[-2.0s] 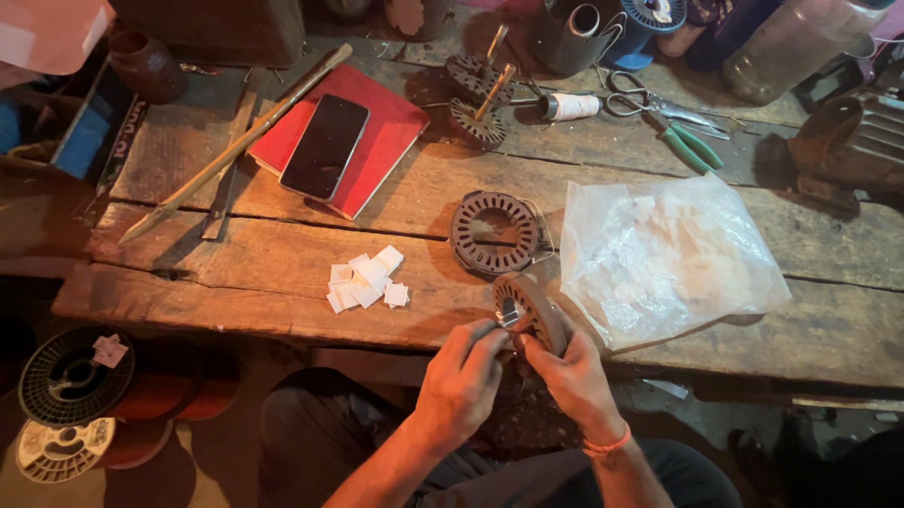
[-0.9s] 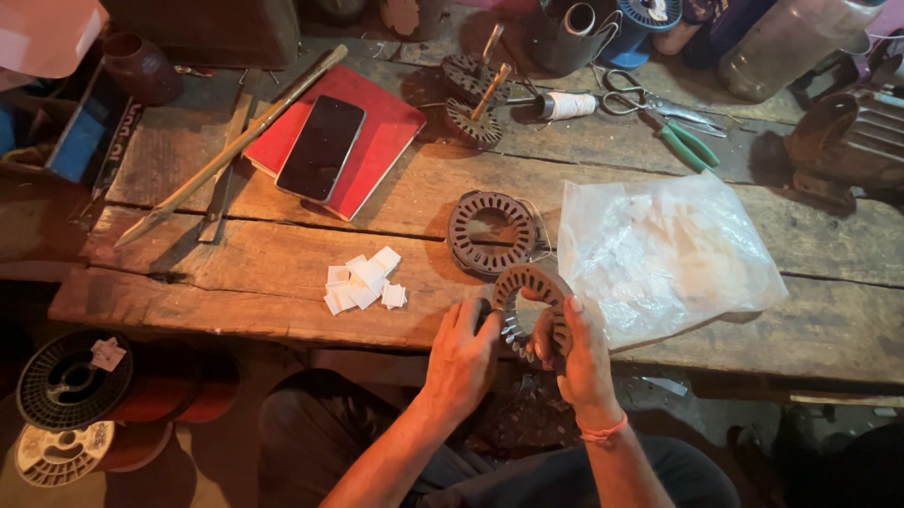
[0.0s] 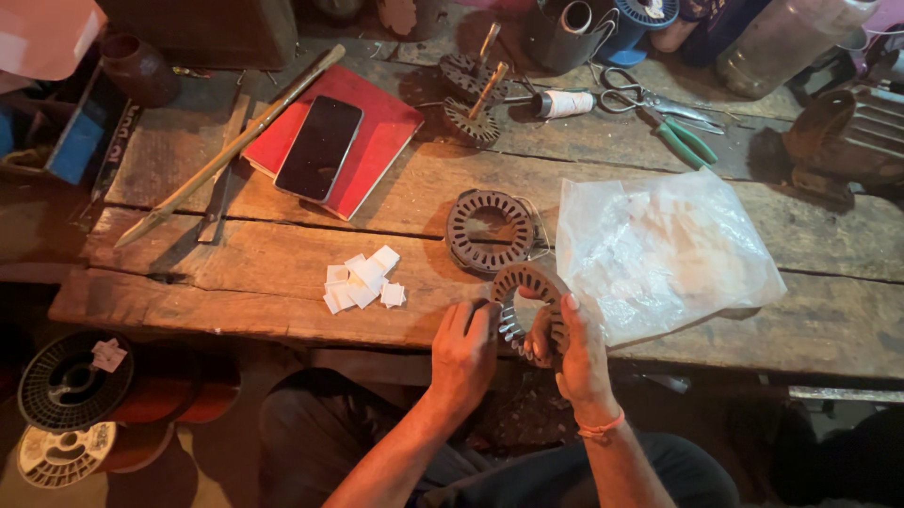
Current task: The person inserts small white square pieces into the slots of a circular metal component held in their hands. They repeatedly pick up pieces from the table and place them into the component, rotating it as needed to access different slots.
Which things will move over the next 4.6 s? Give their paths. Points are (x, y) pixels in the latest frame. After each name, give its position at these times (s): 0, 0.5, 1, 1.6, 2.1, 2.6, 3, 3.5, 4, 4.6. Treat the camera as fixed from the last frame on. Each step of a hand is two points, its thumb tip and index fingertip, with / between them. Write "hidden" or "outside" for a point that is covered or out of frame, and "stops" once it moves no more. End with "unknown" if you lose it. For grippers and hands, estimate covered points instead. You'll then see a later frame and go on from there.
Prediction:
small white square piece: (393, 294) (397, 295) (378, 302) (501, 332) (501, 343) (506, 325) (501, 330) (492, 312) stops
left hand: (493, 321)/(496, 307) (400, 307)/(393, 283) (405, 311)/(405, 300) (501, 355)/(499, 342) (483, 366)/(489, 354) (486, 376)/(504, 334) (490, 346)/(492, 322) (486, 316)/(482, 302) (485, 334)/(497, 301) (488, 314)/(490, 300)
right hand: (575, 294)/(527, 290) (562, 299)/(519, 298) (520, 326)/(514, 316) (524, 342)/(521, 321) (513, 347)/(509, 321) (530, 342)/(523, 320) (523, 331)/(520, 315) (577, 299)/(527, 297) stops

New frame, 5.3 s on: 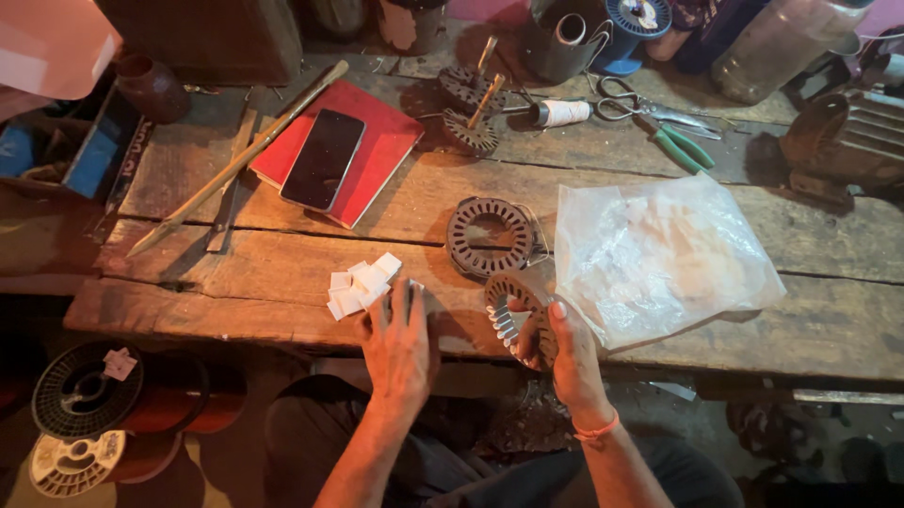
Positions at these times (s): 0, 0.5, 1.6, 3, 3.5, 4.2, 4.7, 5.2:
small white square piece: (414, 288) hidden (502, 317) (487, 316) (483, 315) (492, 312) hidden hidden
small white square piece: (368, 301) (368, 301) (368, 301) (368, 301) (368, 301) (368, 301) (363, 303) (415, 323)
left hand: (425, 326)/(414, 283) (458, 352)/(456, 336) (488, 369)/(500, 324) (479, 343)/(489, 319) (474, 328)/(475, 306) (490, 325)/(489, 311) (371, 316)/(353, 289) (410, 344)/(408, 324)
right hand: (562, 302)/(515, 306) (518, 328)/(522, 309) (520, 336)/(516, 310) (582, 302)/(538, 297) (581, 305)/(536, 324) (578, 305)/(530, 315) (542, 317)/(524, 300) (521, 326)/(517, 317)

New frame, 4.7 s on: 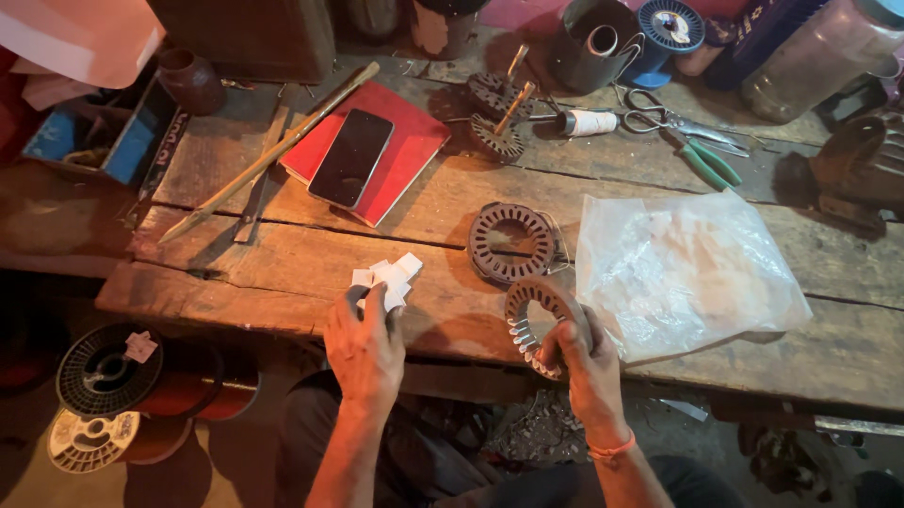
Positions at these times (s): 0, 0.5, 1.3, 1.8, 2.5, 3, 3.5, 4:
small white square piece: (391, 301) (441, 323) (517, 348) (522, 356) (528, 339) (524, 338) (510, 314) (519, 316)
left hand: (398, 314)/(382, 286) (434, 343)/(433, 324) (504, 355)/(508, 327) (503, 363)/(506, 347) (499, 378)/(523, 336) (505, 365)/(516, 335) (503, 321)/(502, 310) (501, 338)/(514, 310)
right hand: (569, 326)/(551, 308) (546, 333)/(541, 325) (534, 350)/(529, 329) (535, 353)/(534, 341) (540, 352)/(535, 335) (538, 347)/(535, 329) (586, 317)/(559, 293) (594, 308)/(558, 288)

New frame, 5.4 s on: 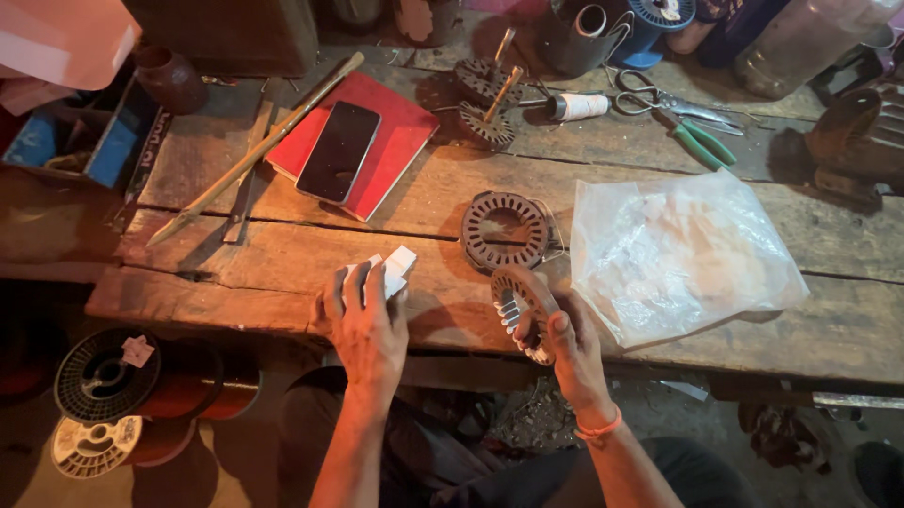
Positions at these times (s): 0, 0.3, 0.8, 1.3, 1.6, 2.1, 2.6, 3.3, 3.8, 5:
small white square piece: hidden hidden (407, 274) (509, 337) (513, 340) (508, 341) (506, 323) (486, 308) (483, 307) (495, 307)
left hand: (399, 294)/(380, 266) (401, 281)/(397, 268) (411, 292)/(409, 272) (497, 346)/(508, 335) (501, 354)/(507, 335) (491, 346)/(492, 338) (491, 364)/(498, 321) (478, 325)/(475, 299) (486, 310)/(481, 296) (490, 319)/(495, 304)
right hand: (561, 314)/(533, 295) (560, 310)/(528, 314) (556, 311)/(529, 311) (523, 333)/(517, 312) (531, 333)/(527, 307) (517, 337)/(514, 322) (522, 328)/(518, 316) (523, 321)/(528, 288) (556, 309)/(532, 287) (579, 293)/(538, 279)

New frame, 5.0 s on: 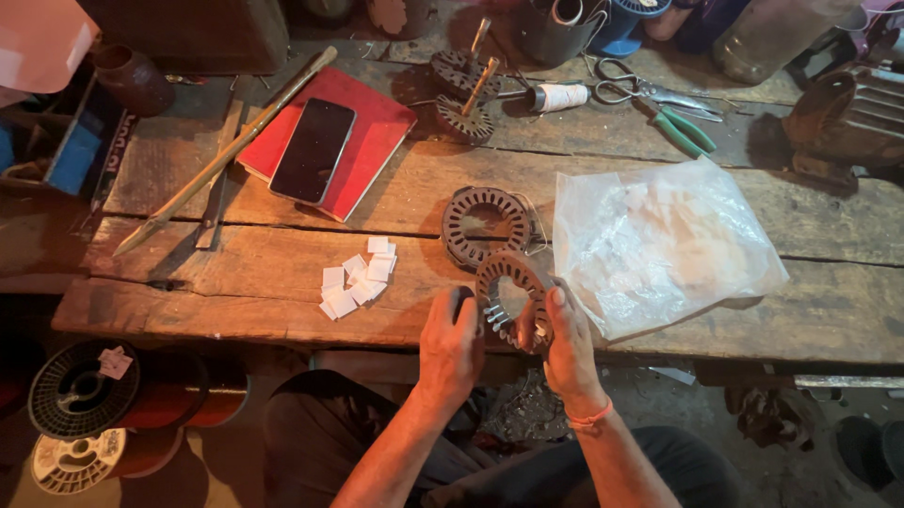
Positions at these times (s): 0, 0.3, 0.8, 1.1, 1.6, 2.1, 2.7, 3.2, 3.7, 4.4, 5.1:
small white square piece: (340, 303) (340, 303) (340, 303) (340, 303) (340, 303) (340, 303) (340, 303) (336, 303) (334, 303) (484, 331) (488, 321)
left hand: (474, 320)/(478, 304) (474, 326)/(483, 301) (476, 321)/(483, 294) (472, 315)/(476, 299) (480, 310)/(483, 295) (506, 438)/(493, 398) (454, 425)/(427, 390) (345, 320)/(332, 293) (342, 312)/(337, 290) (472, 330)/(468, 321) (468, 365)/(483, 322)
right hand: (560, 291)/(520, 278) (565, 289)/(523, 282) (566, 288)/(522, 282) (567, 288)/(527, 286) (567, 288)/(527, 290) (568, 291)/(526, 290) (563, 295)/(520, 293) (524, 318)/(510, 296) (510, 319)/(505, 307) (500, 328)/(502, 310) (506, 334)/(503, 309)

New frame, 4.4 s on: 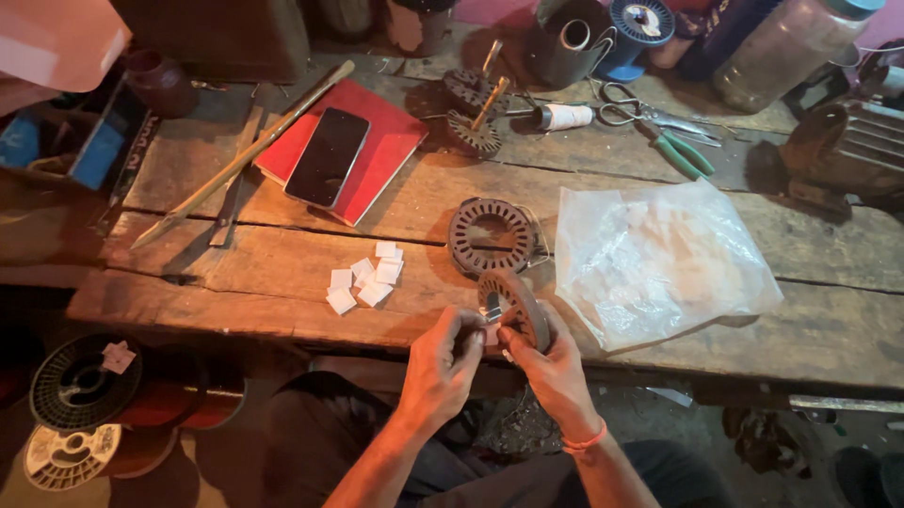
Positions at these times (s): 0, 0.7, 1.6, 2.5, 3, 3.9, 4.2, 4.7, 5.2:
small white square piece: (490, 334) (495, 324) (477, 311) (486, 311) (483, 309) hidden hidden hidden hidden
small white square piece: (340, 301) (340, 301) (340, 301) (340, 301) (340, 301) (338, 300) (335, 307) (480, 333) (488, 345)
left hand: (479, 333)/(476, 324) (474, 367)/(491, 325) (473, 317)/(473, 301) (481, 322)/(483, 301) (480, 318)/(482, 310) (342, 315)/(328, 285) (344, 311)/(341, 291) (472, 346)/(473, 334) (472, 352)/(472, 335)
right hand: (505, 333)/(508, 315) (511, 339)/(508, 314) (554, 315)/(513, 293) (564, 307)/(518, 293) (562, 308)/(515, 295) (540, 318)/(508, 299) (532, 325)/(509, 298) (503, 337)/(502, 324) (504, 347)/(500, 317)

